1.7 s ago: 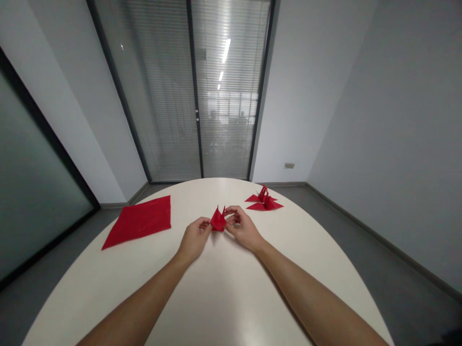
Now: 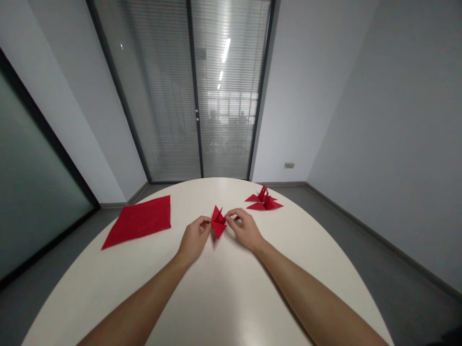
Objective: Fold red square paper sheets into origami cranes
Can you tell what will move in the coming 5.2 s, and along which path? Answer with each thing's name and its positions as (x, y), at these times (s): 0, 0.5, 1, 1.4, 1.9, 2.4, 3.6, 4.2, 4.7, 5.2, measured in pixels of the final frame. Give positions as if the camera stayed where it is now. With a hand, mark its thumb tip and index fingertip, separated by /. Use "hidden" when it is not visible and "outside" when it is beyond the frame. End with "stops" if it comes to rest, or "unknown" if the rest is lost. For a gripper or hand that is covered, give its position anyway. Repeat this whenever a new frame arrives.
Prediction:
red origami crane: (218, 222) (219, 224) (220, 226) (221, 226) (218, 224) (218, 220) (277, 209) (276, 214) stops
right hand: (227, 218)/(225, 218) (228, 218)/(224, 213) (226, 219)/(222, 218) (227, 219)/(226, 217) (227, 218)/(225, 212) (225, 225)/(223, 211) (276, 212)/(284, 204) (275, 219)/(283, 213) stops

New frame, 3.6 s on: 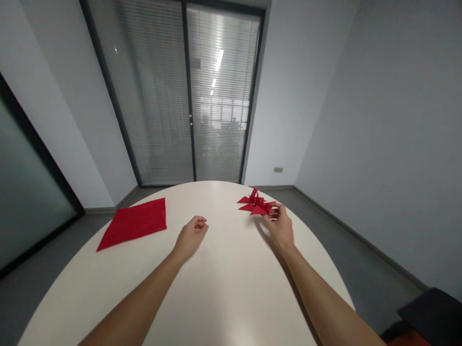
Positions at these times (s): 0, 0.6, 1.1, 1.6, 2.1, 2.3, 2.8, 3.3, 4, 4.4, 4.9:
red square paper sheet: (136, 223) (136, 223) (136, 223) (136, 223) (136, 223) (156, 229) (194, 236) (216, 253) (211, 238) stops
left hand: (208, 225)/(207, 222) (209, 228)/(209, 226) (210, 227)/(209, 226) (204, 226)/(207, 222) (184, 224)/(174, 217) (201, 230)/(192, 227) (211, 240)/(202, 226) (213, 246)/(215, 232) (199, 227)/(203, 216) (201, 228)/(200, 217) (200, 228)/(200, 217)
right hand: (264, 211)/(271, 203) (264, 218)/(270, 212) (261, 217)/(269, 212) (263, 218)/(269, 213) (270, 212)/(275, 206) (271, 212)/(273, 206) (264, 211)/(263, 205) (215, 245)/(214, 229) (207, 229)/(212, 214) (213, 224)/(218, 213) (211, 227)/(213, 215)

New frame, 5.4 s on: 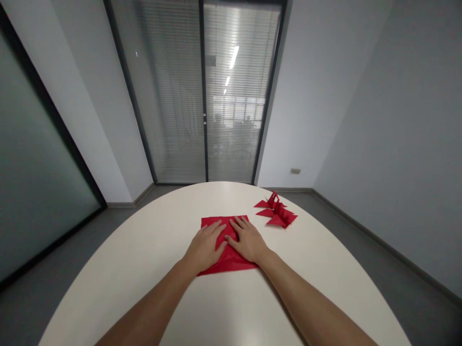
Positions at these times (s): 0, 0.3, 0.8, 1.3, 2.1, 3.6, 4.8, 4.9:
red square paper sheet: (227, 243) (227, 242) (228, 241) (228, 231) (225, 230) (225, 226) stops
left hand: (222, 238)/(225, 226) (221, 238)/(223, 229) (230, 251)/(228, 232) (229, 249)/(228, 234) (222, 240)/(222, 228) (224, 241)/(225, 231) (222, 239)/(224, 227) (220, 237)/(222, 227)
right hand: (227, 237)/(231, 220) (230, 231)/(230, 222) (231, 243)/(226, 230) (229, 242)/(225, 230) (232, 254)/(223, 232) (232, 245)/(227, 232) (239, 242)/(228, 229) (240, 244)/(227, 228)

